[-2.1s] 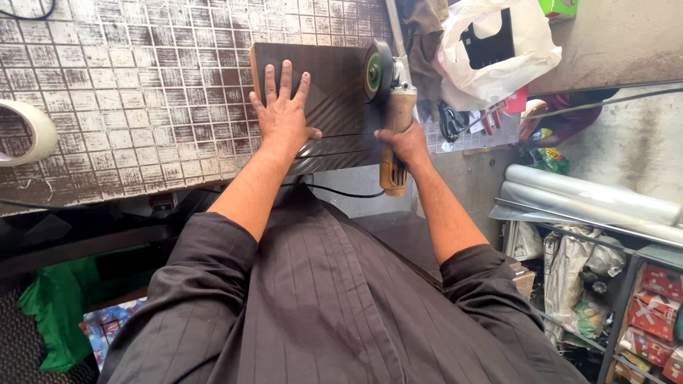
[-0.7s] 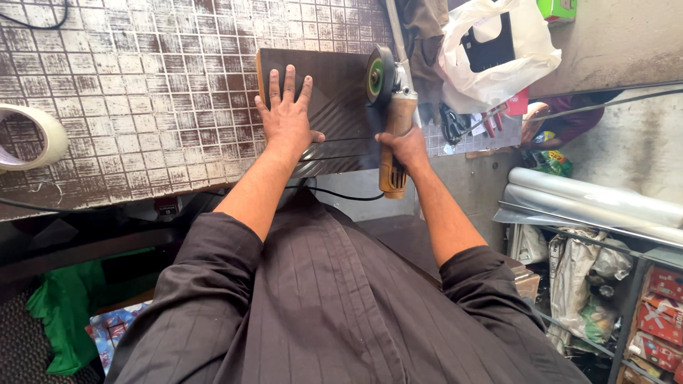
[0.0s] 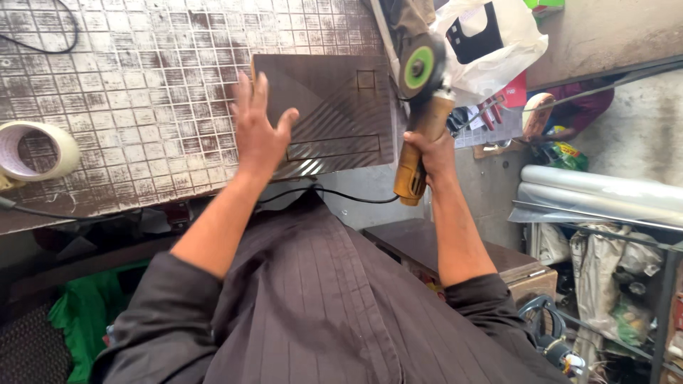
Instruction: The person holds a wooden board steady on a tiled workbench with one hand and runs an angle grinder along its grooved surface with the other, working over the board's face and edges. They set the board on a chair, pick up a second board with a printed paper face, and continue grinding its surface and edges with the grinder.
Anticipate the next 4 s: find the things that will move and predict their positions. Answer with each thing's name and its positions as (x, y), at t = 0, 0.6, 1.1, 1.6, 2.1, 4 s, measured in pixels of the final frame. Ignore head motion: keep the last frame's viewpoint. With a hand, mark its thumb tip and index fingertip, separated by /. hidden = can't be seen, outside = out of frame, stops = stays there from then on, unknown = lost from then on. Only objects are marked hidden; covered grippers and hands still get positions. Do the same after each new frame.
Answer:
yellow angle grinder with green disc: (423, 119) (265, 105) (112, 92) (119, 80) stops
left hand: (305, 117)/(276, 85) (271, 177)/(265, 170) (162, 134)/(94, 117) (151, 130)/(86, 110) (170, 122)/(82, 89) outside
right hand: (405, 135)/(416, 124) (255, 117)/(253, 116) (282, 189)/(274, 158) (364, 269)/(372, 263) (383, 253)/(381, 244) (368, 322)/(369, 319)

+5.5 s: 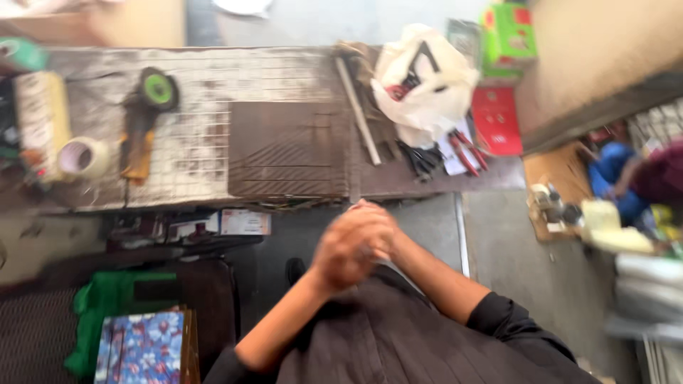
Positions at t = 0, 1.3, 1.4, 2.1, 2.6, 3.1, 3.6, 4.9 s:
dark brown grooved wooden board: (287, 148) (297, 169) (296, 178) (259, 165) (247, 149) (247, 148) (247, 153) (201, 176)
left hand: (376, 251)/(377, 229) (259, 216)/(260, 218) (271, 227)/(265, 229) (227, 271)/(221, 233) (197, 274)/(191, 225) (181, 280)/(192, 221) (172, 300)/(179, 231) outside/(176, 344)
right hand: (369, 198)/(349, 208) (354, 194)/(357, 172) (356, 191)/(360, 174) (378, 209)/(378, 188) (387, 216)/(394, 191) (394, 241)/(402, 211) (409, 232)/(415, 206) (370, 176)/(360, 162)

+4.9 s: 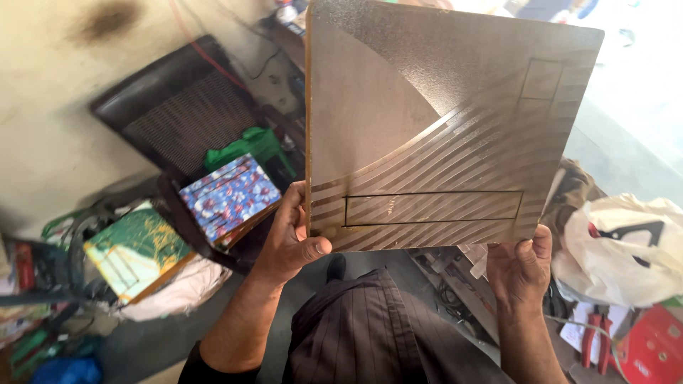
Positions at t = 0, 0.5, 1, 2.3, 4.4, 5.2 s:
dark brown grooved wooden board: (438, 128) (362, 148) (360, 209) (247, 187) (233, 166) (233, 166)
yellow-edged board with red-printed paper face: hidden hidden outside outside outside (114, 246)
left hand: (323, 248)/(325, 188) (289, 304)/(278, 238) (314, 266)/(320, 261) (276, 217)/(270, 222) outside (85, 301)/(115, 266)
right hand: (526, 246)/(529, 231) (472, 229)/(470, 214) (450, 214)/(451, 216) (265, 199)/(277, 198) unknown

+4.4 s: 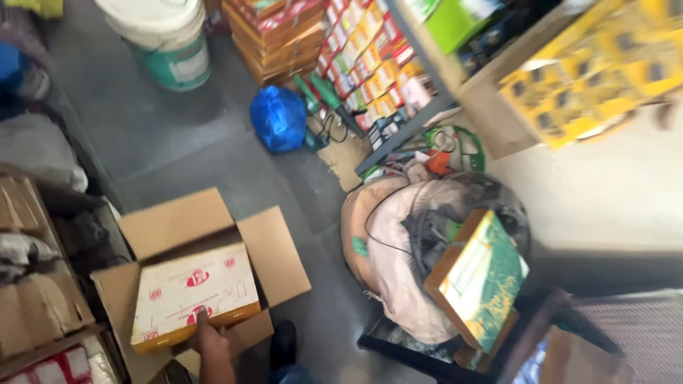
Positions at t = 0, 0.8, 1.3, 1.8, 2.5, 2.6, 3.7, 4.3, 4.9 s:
yellow-edged board with red-printed paper face: (195, 295) outside outside outside hidden hidden hidden hidden outside
left hand: (198, 301)/(205, 308) outside outside outside outside outside unknown

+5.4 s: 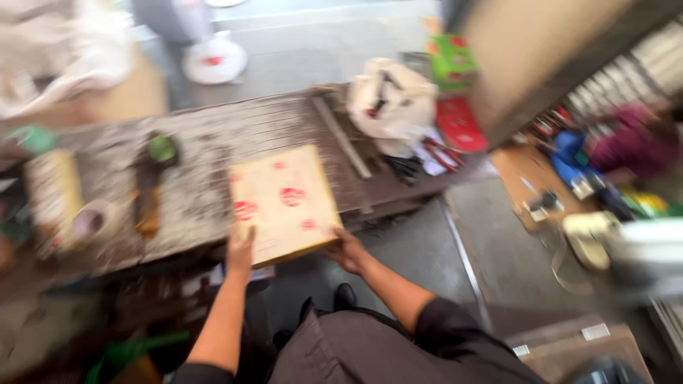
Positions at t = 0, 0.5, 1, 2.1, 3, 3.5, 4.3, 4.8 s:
yellow angle grinder with green disc: (150, 181) (150, 181) (150, 181) (143, 175) (345, 144) (348, 133) (335, 135) (321, 132)
yellow-edged board with red-printed paper face: (284, 205) (276, 191) (276, 191) (273, 162) (265, 160) stops
left hand: (256, 219)/(241, 214) (272, 315)/(243, 312) (236, 307)/(219, 304) (181, 202)/(181, 209) (348, 229)/(342, 198) (350, 221)/(345, 183) (337, 219)/(328, 176) (322, 205)/(327, 185)
right hand: (330, 221)/(320, 222) (387, 296)/(392, 281) (384, 272)/(388, 256) (306, 210)/(305, 186) (341, 177)/(337, 161) (341, 166)/(336, 156) (333, 164)/(325, 141) (323, 146)/(321, 151)

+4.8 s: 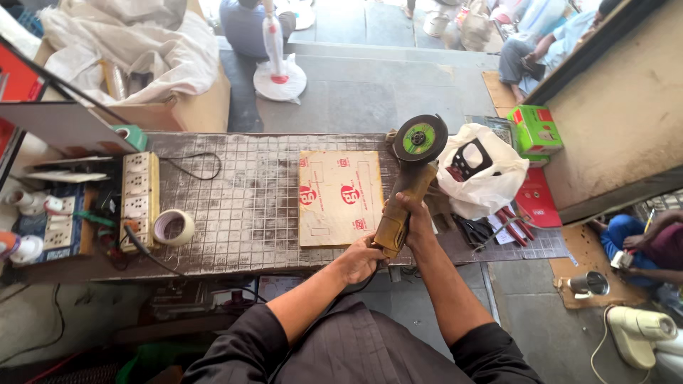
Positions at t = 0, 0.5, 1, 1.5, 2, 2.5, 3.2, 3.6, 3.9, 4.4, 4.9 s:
yellow angle grinder with green disc: (409, 187) (392, 192) (420, 211) (412, 253) (410, 256) (411, 256) (412, 254) stops
left hand: (387, 253)/(394, 233) (386, 253)/(390, 240) (406, 289)/(394, 256) (350, 250)/(329, 201) stops
right hand: (400, 196)/(394, 198) (383, 196)/(382, 197) (407, 228)/(410, 223) (399, 268)/(410, 259) (399, 270)/(411, 260) (403, 271)/(415, 262) (403, 270)/(416, 261) (403, 268)/(415, 261) (402, 267)/(414, 260) (401, 263)/(413, 257) (399, 261)/(413, 255)

